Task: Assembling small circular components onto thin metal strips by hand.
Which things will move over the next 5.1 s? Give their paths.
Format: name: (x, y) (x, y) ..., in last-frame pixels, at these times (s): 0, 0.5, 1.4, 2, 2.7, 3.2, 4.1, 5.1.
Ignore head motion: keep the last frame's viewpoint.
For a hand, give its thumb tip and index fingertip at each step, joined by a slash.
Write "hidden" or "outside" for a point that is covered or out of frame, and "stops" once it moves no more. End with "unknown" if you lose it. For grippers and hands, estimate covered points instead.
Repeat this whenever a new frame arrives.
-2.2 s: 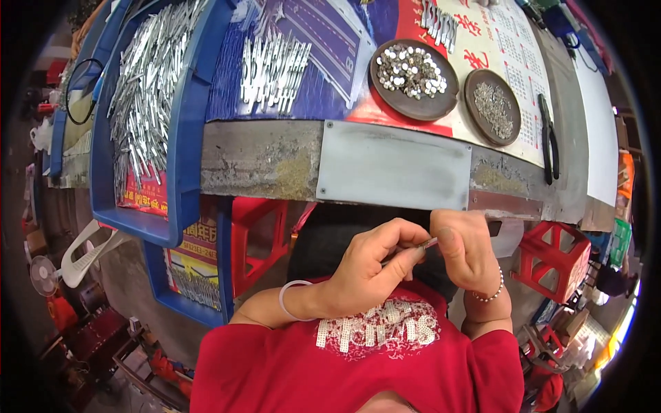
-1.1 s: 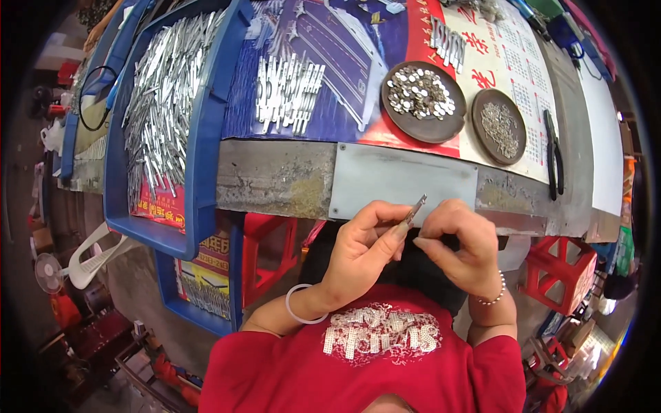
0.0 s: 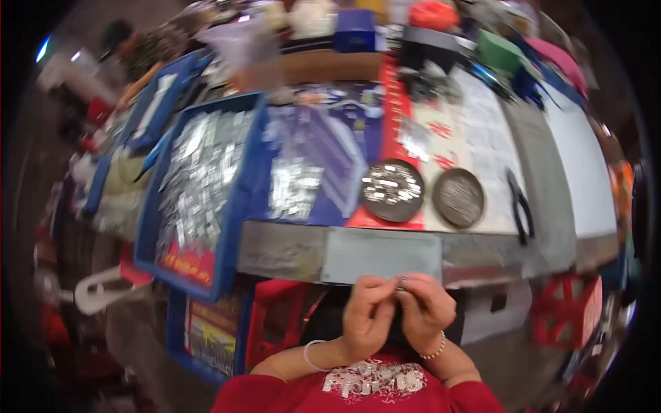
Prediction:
thin metal strip: (399, 285) (407, 283) (424, 287) (419, 286) (413, 295) (415, 278) (421, 290) (424, 290)
left hand: (388, 298)/(391, 286) (398, 299)/(402, 285) (412, 306)/(417, 293) (407, 302)/(415, 285) (406, 305)/(418, 292) (405, 294)/(413, 281) (412, 295)/(422, 285) (410, 307)/(417, 290)
right hand: (396, 289)/(402, 283) (409, 287)/(412, 286) (418, 288)/(419, 294) (419, 293)/(417, 289) (419, 302)/(420, 297) (413, 288)/(413, 278) (420, 296)/(429, 294) (420, 295)/(423, 291)

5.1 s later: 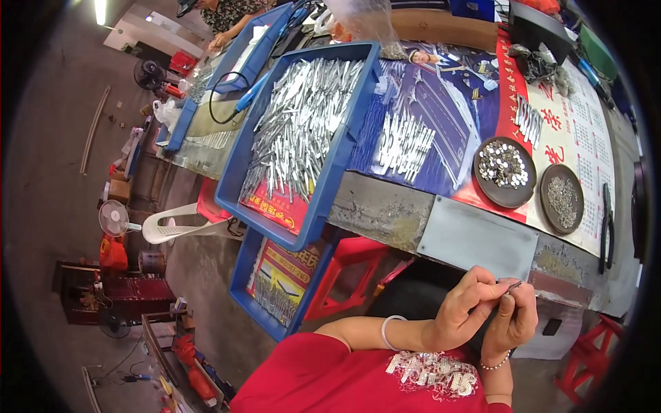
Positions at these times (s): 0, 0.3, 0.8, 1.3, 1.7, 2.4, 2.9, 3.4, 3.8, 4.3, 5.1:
thin metal strip: (510, 288) (518, 296) (507, 302) (492, 288) (496, 292) (492, 296) (487, 312) (412, 141) hidden hidden hidden
left hand: (492, 302)/(505, 287) (496, 309)/(510, 296) (489, 310)/(501, 297) (480, 301)/(487, 290) (480, 305)/(485, 297) (476, 305)/(483, 298) (481, 308)/(487, 308) (411, 147)/(411, 141) (365, 153)/(361, 142) (256, 167)/(255, 159) (271, 162)/(272, 156)
right hand: (506, 292)/(508, 289) (510, 296)/(506, 299) (511, 286)/(552, 272) (504, 277)/(544, 257) (502, 285)/(510, 288) (518, 287)/(549, 266) (500, 294)/(498, 307) (531, 270)/(518, 275) (538, 275)/(520, 278) (530, 266)/(519, 273) (518, 266)/(518, 272)

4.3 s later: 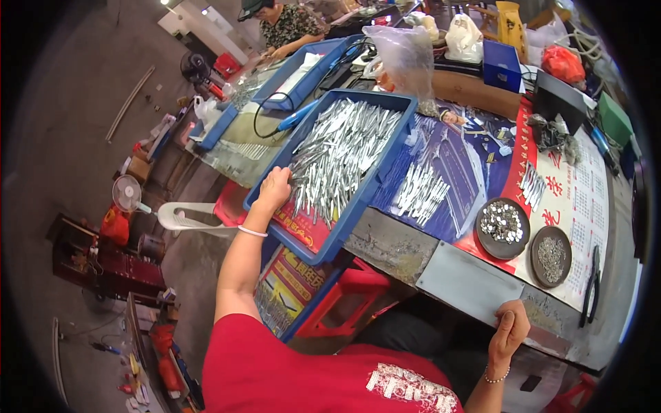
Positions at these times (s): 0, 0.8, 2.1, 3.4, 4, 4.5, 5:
thin metal strip: hidden (310, 176) (464, 306) (478, 320) (474, 320) (478, 319) (469, 318)
left hand: (287, 184)/(287, 176) (309, 182)/(311, 177) (457, 321)/(464, 324) (472, 322)/(478, 326) (470, 319)/(472, 329) (474, 317)/(475, 326) (468, 311)/(468, 323)
right hand: (511, 309)/(501, 316) (501, 308)/(500, 314) (561, 259)/(565, 260) (516, 312)/(516, 311) (501, 324)/(503, 320) (502, 323)/(508, 321) (491, 325)/(498, 321)

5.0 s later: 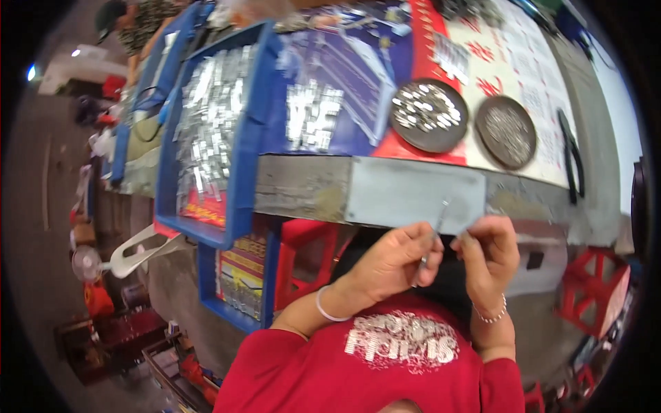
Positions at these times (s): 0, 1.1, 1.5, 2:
thin metal strip: (432, 240) (449, 246) (449, 254) (452, 251)
left hand: (427, 233)/(434, 246) (442, 242)/(441, 251) (445, 259)/(443, 264) (447, 260)/(445, 266)
right hand: (464, 239)/(471, 232) (458, 240)/(461, 242) (465, 243)/(474, 243) (464, 248)/(468, 252)

